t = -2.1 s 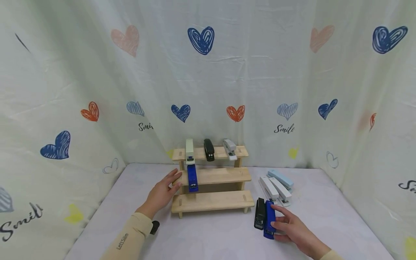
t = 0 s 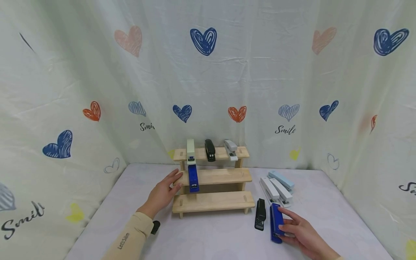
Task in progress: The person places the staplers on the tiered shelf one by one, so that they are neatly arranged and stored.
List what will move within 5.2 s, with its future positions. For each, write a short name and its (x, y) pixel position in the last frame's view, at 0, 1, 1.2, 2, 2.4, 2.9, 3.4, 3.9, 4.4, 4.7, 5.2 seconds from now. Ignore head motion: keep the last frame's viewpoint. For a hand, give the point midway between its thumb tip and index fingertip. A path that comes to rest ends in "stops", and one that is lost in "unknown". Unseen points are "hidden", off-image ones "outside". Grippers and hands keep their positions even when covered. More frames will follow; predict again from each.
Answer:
dark blue stapler: (276, 222) (257, 194) (238, 186) (215, 177) stops
right hand: (279, 220) (257, 190) (239, 182) (213, 173) (213, 174) (212, 172) (212, 172) (224, 175) (262, 194) (267, 208) (261, 212)

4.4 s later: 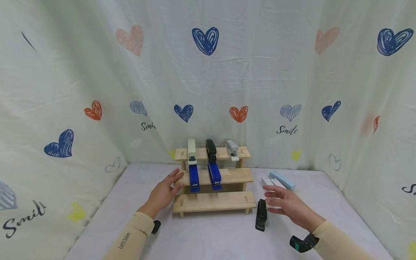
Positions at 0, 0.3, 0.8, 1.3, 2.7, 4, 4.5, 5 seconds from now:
black stapler: (261, 214) (261, 214) (261, 215) (260, 216) (261, 215) (268, 218) (260, 192) (240, 181)
right hand: (263, 195) (268, 208) (262, 213) (261, 211) (261, 211) (269, 215) (261, 190) (241, 177)

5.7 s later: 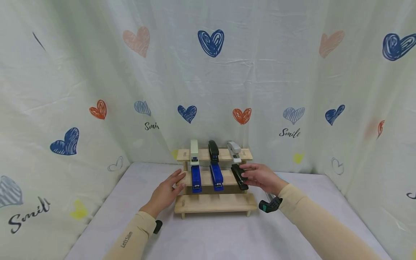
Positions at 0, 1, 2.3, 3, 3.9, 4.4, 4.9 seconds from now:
light blue stapler: (285, 183) (285, 183) (285, 183) (285, 184) (292, 187) (306, 189) (299, 192)
right hand: (239, 172) (242, 172) (294, 183) (286, 186) (294, 188) (309, 187) (302, 190)

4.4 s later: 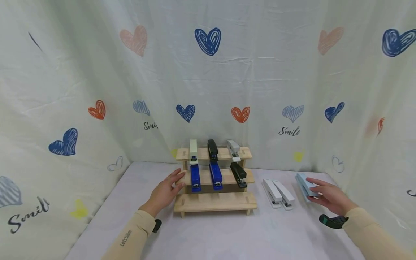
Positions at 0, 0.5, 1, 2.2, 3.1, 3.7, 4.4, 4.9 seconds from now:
light blue stapler: (306, 188) (298, 190) (280, 200) (216, 210) (199, 208) (196, 206) stops
right hand: (309, 186) (301, 189) (282, 199) (216, 209) (195, 206) stops

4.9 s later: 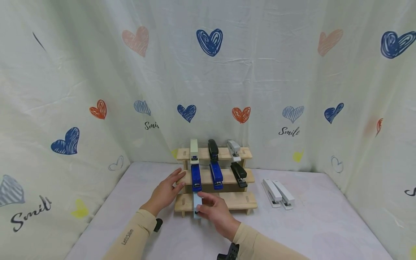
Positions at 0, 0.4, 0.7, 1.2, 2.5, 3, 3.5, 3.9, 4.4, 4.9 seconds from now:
white stapler: (284, 194) (284, 194) (284, 194) (284, 194) (284, 194) (284, 194) (284, 194) (284, 194) (292, 195) (296, 191)
right hand: (195, 203) (195, 203) (195, 203) (211, 204) (287, 193) (284, 194) (284, 194) (285, 194) (295, 194) (298, 189)

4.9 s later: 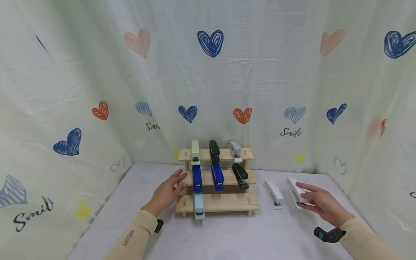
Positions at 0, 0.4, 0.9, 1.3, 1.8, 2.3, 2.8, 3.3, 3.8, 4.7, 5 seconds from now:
white stapler: (298, 192) (285, 197) (261, 210) (236, 207) (222, 205) stops
right hand: (300, 191) (288, 198) (262, 210) (237, 207) (220, 202) (219, 202) (219, 201) (219, 201) (219, 201) (251, 196) (278, 187)

